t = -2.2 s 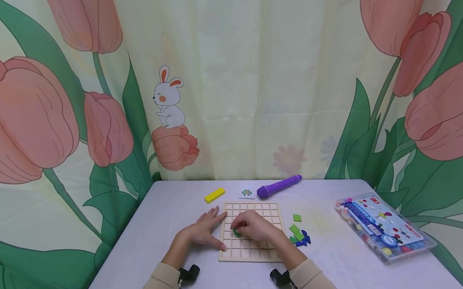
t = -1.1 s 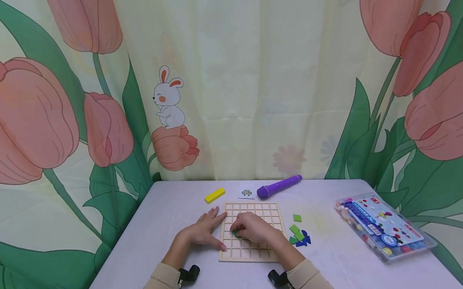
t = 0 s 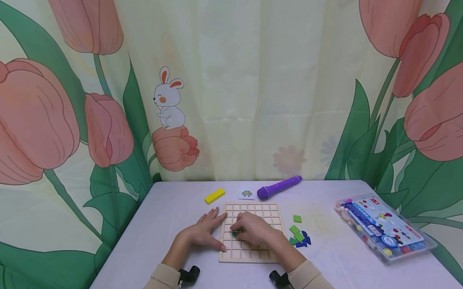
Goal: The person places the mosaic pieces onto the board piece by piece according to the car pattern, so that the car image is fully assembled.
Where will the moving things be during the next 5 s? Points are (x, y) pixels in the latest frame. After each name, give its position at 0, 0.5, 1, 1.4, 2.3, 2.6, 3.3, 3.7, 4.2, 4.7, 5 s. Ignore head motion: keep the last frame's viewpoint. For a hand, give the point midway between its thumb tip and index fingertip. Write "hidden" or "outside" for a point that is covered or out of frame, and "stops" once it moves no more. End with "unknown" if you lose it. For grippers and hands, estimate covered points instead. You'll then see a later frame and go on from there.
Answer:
light green square tile: (294, 230) (294, 230) (294, 230) (294, 230) (294, 229) (293, 229) (293, 229) (292, 228) (292, 228) (286, 221) (277, 214)
right hand: (235, 236) (247, 223) (268, 214) (279, 213) (296, 229) (297, 230) (295, 231) (295, 230) (296, 229) (289, 221) (280, 215)

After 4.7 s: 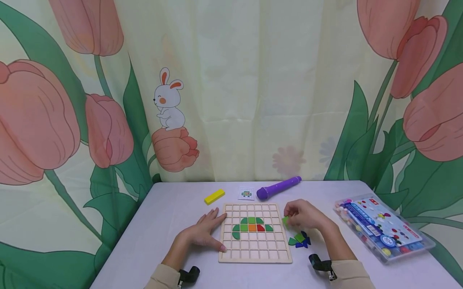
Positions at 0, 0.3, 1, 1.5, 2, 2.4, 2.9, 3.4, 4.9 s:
light green square tile: (286, 221) (276, 214) (261, 214) (250, 222) (245, 227) (244, 231) (244, 235) stops
right hand: (288, 221) (279, 215) (264, 216) (253, 224) (248, 229) (247, 235) (246, 238) (246, 239) (277, 210)

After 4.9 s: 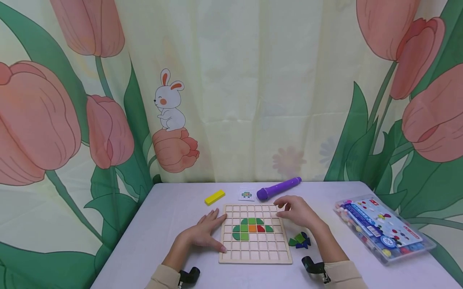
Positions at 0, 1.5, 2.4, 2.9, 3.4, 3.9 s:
light green square tile: hidden (296, 220) (287, 211) (275, 211) (265, 216) (257, 222)
right hand: (278, 211) (299, 222) (288, 210) (276, 210) (267, 217) (259, 223)

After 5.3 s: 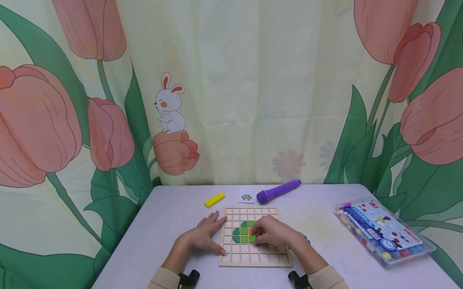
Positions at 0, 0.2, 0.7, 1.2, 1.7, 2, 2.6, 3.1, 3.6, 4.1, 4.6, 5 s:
right hand: (254, 242) (255, 242) (255, 243) (263, 229) (276, 222) (288, 224) (297, 231) (301, 239) (301, 243) (299, 241) (297, 240) (295, 236)

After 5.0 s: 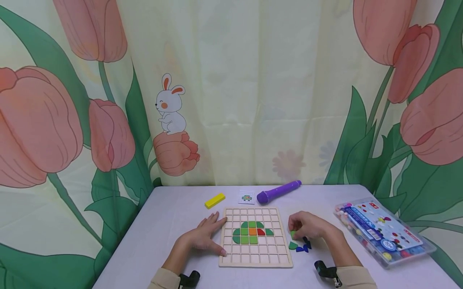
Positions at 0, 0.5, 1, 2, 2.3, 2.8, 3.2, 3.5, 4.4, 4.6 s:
light green square tile: (294, 234) (291, 228) (284, 217) (273, 221) (269, 226) (263, 232) (262, 238) stops
right hand: (295, 236) (292, 229) (287, 218) (276, 223) (271, 228) (264, 234) (264, 241) (264, 243) (268, 237) (272, 233)

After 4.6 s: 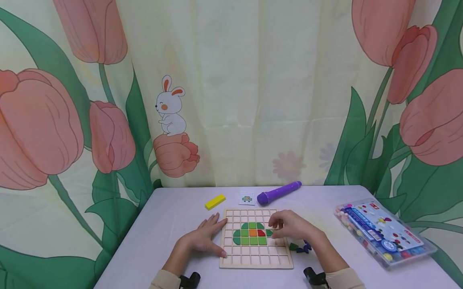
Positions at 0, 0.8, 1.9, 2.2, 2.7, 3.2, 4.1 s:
dark green quarter-circle tile: (293, 246) (293, 246) (292, 245) (291, 242) (289, 235) (282, 226) (274, 232)
right hand: (273, 234) (290, 239) (295, 246) (294, 243) (292, 236) (284, 226) (276, 231)

